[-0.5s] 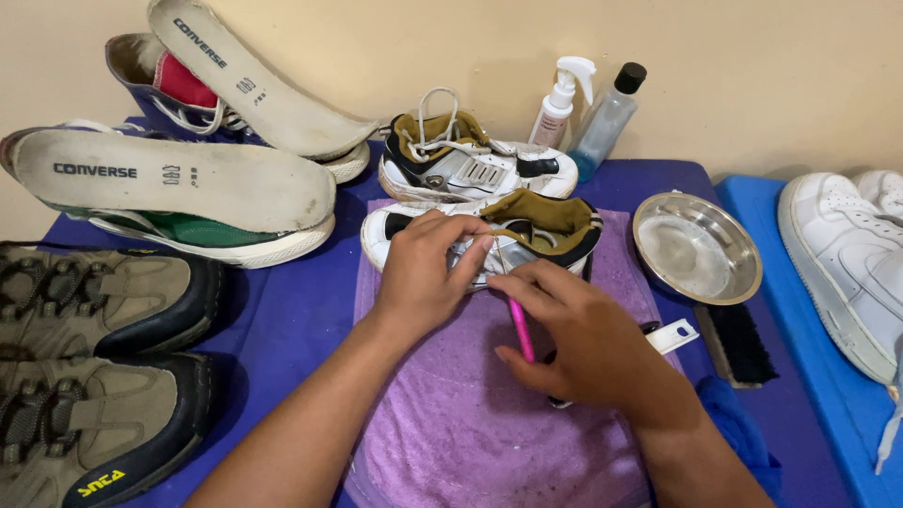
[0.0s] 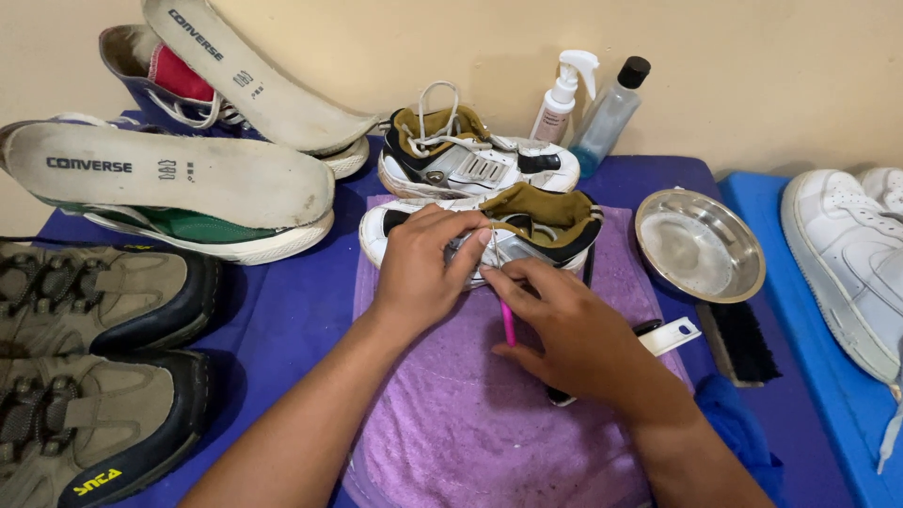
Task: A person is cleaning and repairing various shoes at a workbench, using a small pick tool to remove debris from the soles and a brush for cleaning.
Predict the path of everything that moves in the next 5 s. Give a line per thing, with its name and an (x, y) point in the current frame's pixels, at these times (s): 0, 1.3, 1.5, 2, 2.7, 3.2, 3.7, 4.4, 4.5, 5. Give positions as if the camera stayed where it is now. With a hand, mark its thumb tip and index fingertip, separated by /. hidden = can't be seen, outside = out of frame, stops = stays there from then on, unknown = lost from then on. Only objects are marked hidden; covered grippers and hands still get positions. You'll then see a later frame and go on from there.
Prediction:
pink-handled metal pick: (505, 303) (557, 310) (604, 273) (614, 255) (590, 261) (570, 269) (555, 276) (556, 281) (559, 283) (568, 285)
left hand: (487, 229)/(491, 224) (482, 230)/(491, 215) (483, 230)/(498, 220) (473, 228)/(493, 217) (492, 240)/(496, 217) (474, 230)/(488, 212) (480, 230)/(490, 218) (479, 230)/(488, 221) (480, 230)/(488, 221) (487, 255)/(492, 217)
right hand: (500, 348)/(480, 271) (544, 353)/(523, 288) (619, 277)/(566, 265) (596, 244)/(588, 235) (562, 250)/(554, 251) (551, 258)/(537, 259) (536, 272)/(523, 268) (538, 277)/(524, 275) (539, 278)/(525, 277) (548, 276)/(537, 283)

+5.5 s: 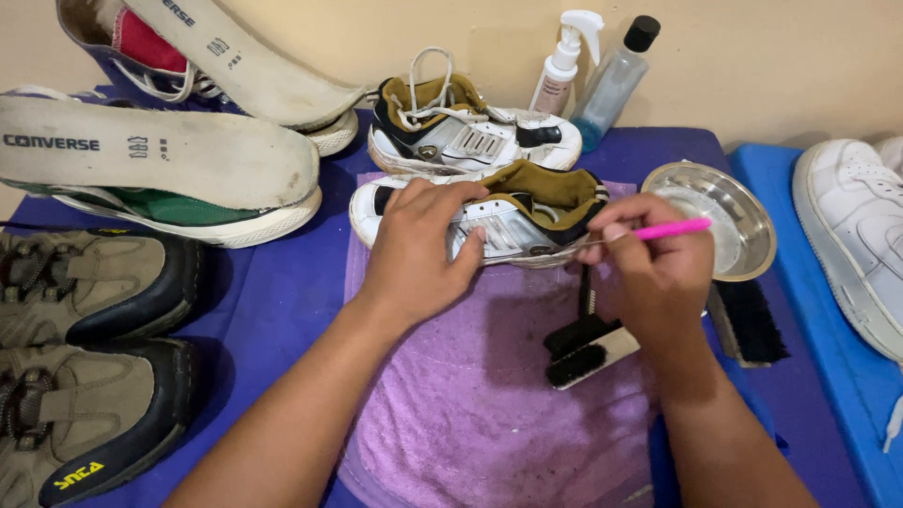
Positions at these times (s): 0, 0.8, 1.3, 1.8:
pink-handled metal pick: (639, 234) (670, 219) (662, 213) (660, 211)
left hand: (476, 231)/(486, 190) (489, 251)/(462, 177) (495, 255)/(473, 183) (494, 257)/(473, 186)
right hand: (607, 224)/(593, 226) (641, 206)/(629, 202) (647, 195)/(617, 219) (642, 196)/(617, 219)

